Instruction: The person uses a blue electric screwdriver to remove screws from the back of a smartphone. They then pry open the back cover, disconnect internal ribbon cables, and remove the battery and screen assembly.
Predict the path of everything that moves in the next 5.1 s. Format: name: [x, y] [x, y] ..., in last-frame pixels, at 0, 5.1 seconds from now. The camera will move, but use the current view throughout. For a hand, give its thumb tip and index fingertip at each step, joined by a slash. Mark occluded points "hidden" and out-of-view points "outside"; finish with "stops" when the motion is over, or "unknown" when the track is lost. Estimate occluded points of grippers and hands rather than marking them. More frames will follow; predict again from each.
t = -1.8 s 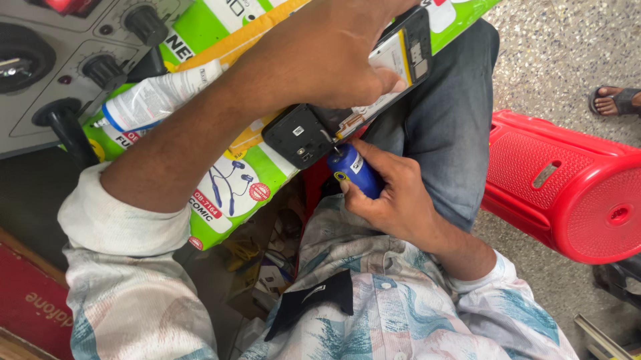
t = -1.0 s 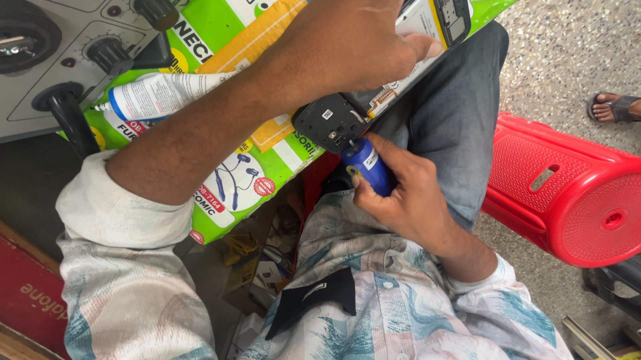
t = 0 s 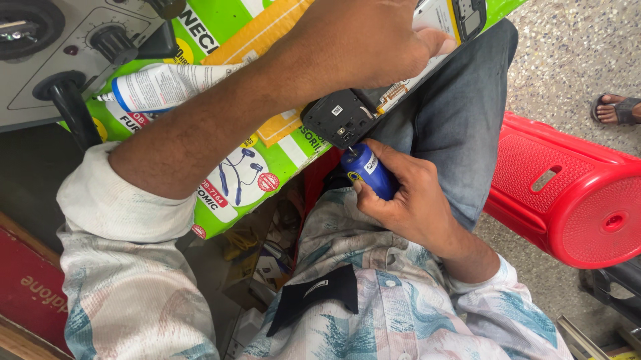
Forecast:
blue electric screwdriver: [371, 174] [398, 153]
right hand: [360, 186]/[359, 144] [385, 163]/[388, 125]

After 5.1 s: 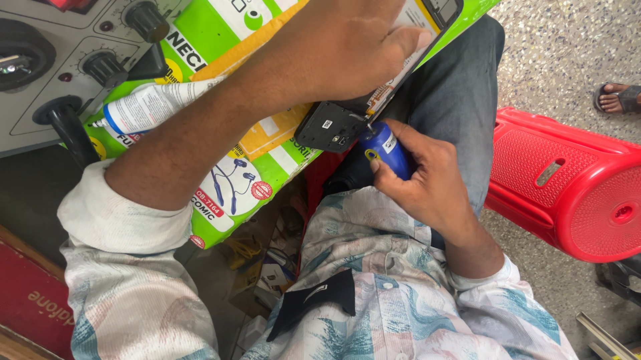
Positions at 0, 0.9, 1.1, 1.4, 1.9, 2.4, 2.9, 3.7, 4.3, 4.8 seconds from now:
opened black smartphone: hidden [378, 75] [378, 75] [379, 75] [379, 77] [379, 77] [378, 77] [371, 76] [348, 89] [348, 90]
blue electric screwdriver: [389, 155] [380, 159] [385, 156] [384, 157] [383, 160] [384, 161] [403, 137] [403, 137] [397, 146] [405, 135]
right hand: [376, 166]/[378, 128] [371, 170]/[368, 131] [373, 167]/[371, 130] [375, 168]/[372, 131] [373, 170]/[375, 130] [368, 172]/[373, 133] [386, 146]/[394, 109] [389, 147]/[396, 108] [383, 155]/[389, 117] [393, 141]/[399, 108]

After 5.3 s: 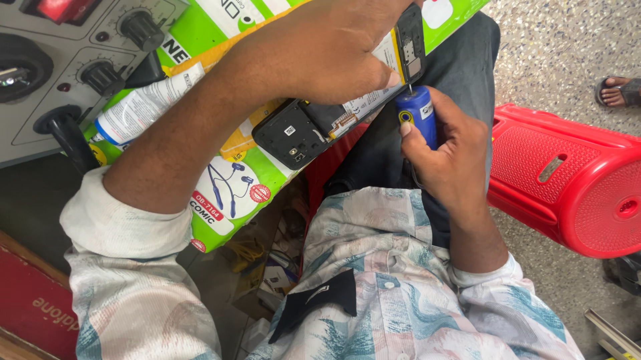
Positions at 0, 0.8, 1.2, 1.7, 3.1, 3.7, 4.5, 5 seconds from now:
opened black smartphone: [342, 92] [339, 93] [339, 93] [317, 108] stops
blue electric screwdriver: [419, 125] [427, 116] [427, 115] [416, 129] [409, 145] [415, 138] stops
right hand: [405, 127]/[409, 96] [414, 118]/[420, 88] [415, 115]/[418, 88] [405, 136]/[412, 100] [399, 138]/[389, 118] [405, 129]/[399, 116] [401, 143]/[400, 112] [403, 143]/[402, 114]

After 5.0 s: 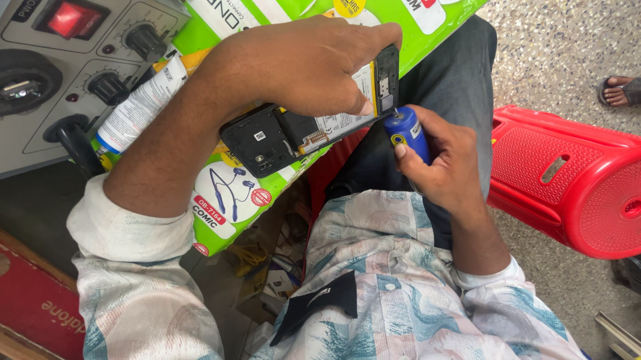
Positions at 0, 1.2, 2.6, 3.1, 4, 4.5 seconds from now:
opened black smartphone: [314, 112] [433, 21] [372, 15] stops
blue electric screwdriver: [410, 142] [476, 118] [372, 160] [373, 160] [394, 149] [397, 147]
left hand: [357, 104]/[389, 41] outside outside/[408, 22] outside/[407, 16] outside outside
right hand: [401, 146]/[400, 117] [478, 96]/[490, 73] [380, 153]/[351, 127] [378, 152]/[351, 129] [401, 141]/[378, 116] [403, 137]/[379, 111]

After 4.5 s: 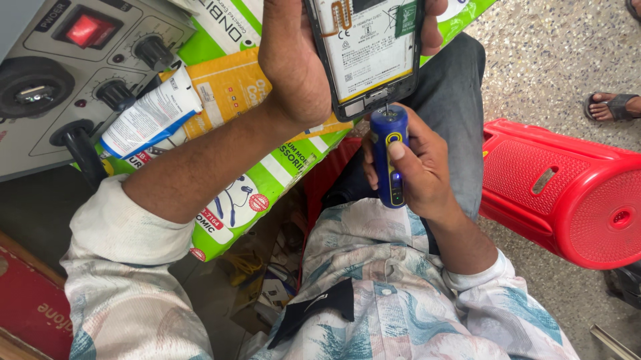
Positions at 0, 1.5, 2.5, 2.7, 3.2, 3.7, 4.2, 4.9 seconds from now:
opened black smartphone: [365, 30] [375, 28] [376, 83] [376, 83] [375, 84] [376, 84] [381, 85] [375, 88]
blue electric screwdriver: [391, 155] [409, 146] [388, 158] [386, 160] [388, 160] [384, 160] [384, 161] [378, 164]
left hand: outside/[401, 9] outside/[415, 8] [395, 62]/[401, 39] [398, 62]/[400, 38] [397, 63]/[398, 38] [399, 64]/[395, 40] [406, 74]/[392, 52] [396, 70]/[389, 59]
right hand: [396, 145]/[373, 121] [407, 134]/[393, 100] [377, 168]/[367, 134] [375, 170]/[369, 132] [376, 164]/[368, 131] [372, 169]/[366, 135] [374, 170]/[363, 136] [368, 174]/[361, 141]

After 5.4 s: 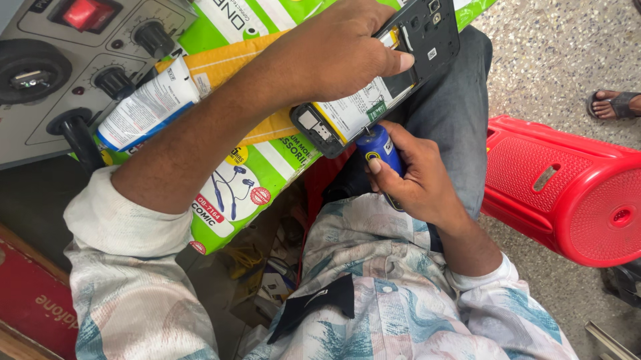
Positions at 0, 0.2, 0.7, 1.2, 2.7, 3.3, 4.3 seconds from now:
opened black smartphone: [378, 79] [380, 79] [381, 80] [381, 78] [379, 77] [374, 93] [370, 95]
blue electric screwdriver: [383, 160] [379, 161] [392, 160] [393, 166] [409, 146] [454, 118] [420, 150]
left hand: [403, 60]/[392, 49] [408, 61]/[398, 44] [404, 62]/[396, 50] [406, 62]/[394, 57] [409, 65]/[402, 52] [392, 95]/[389, 88] [390, 101]/[379, 76]
right hand: [371, 161]/[364, 137] [368, 166]/[362, 138] [380, 160]/[372, 136] [379, 160]/[368, 139] [398, 143]/[396, 114] [440, 102]/[436, 91] [412, 149]/[403, 123]

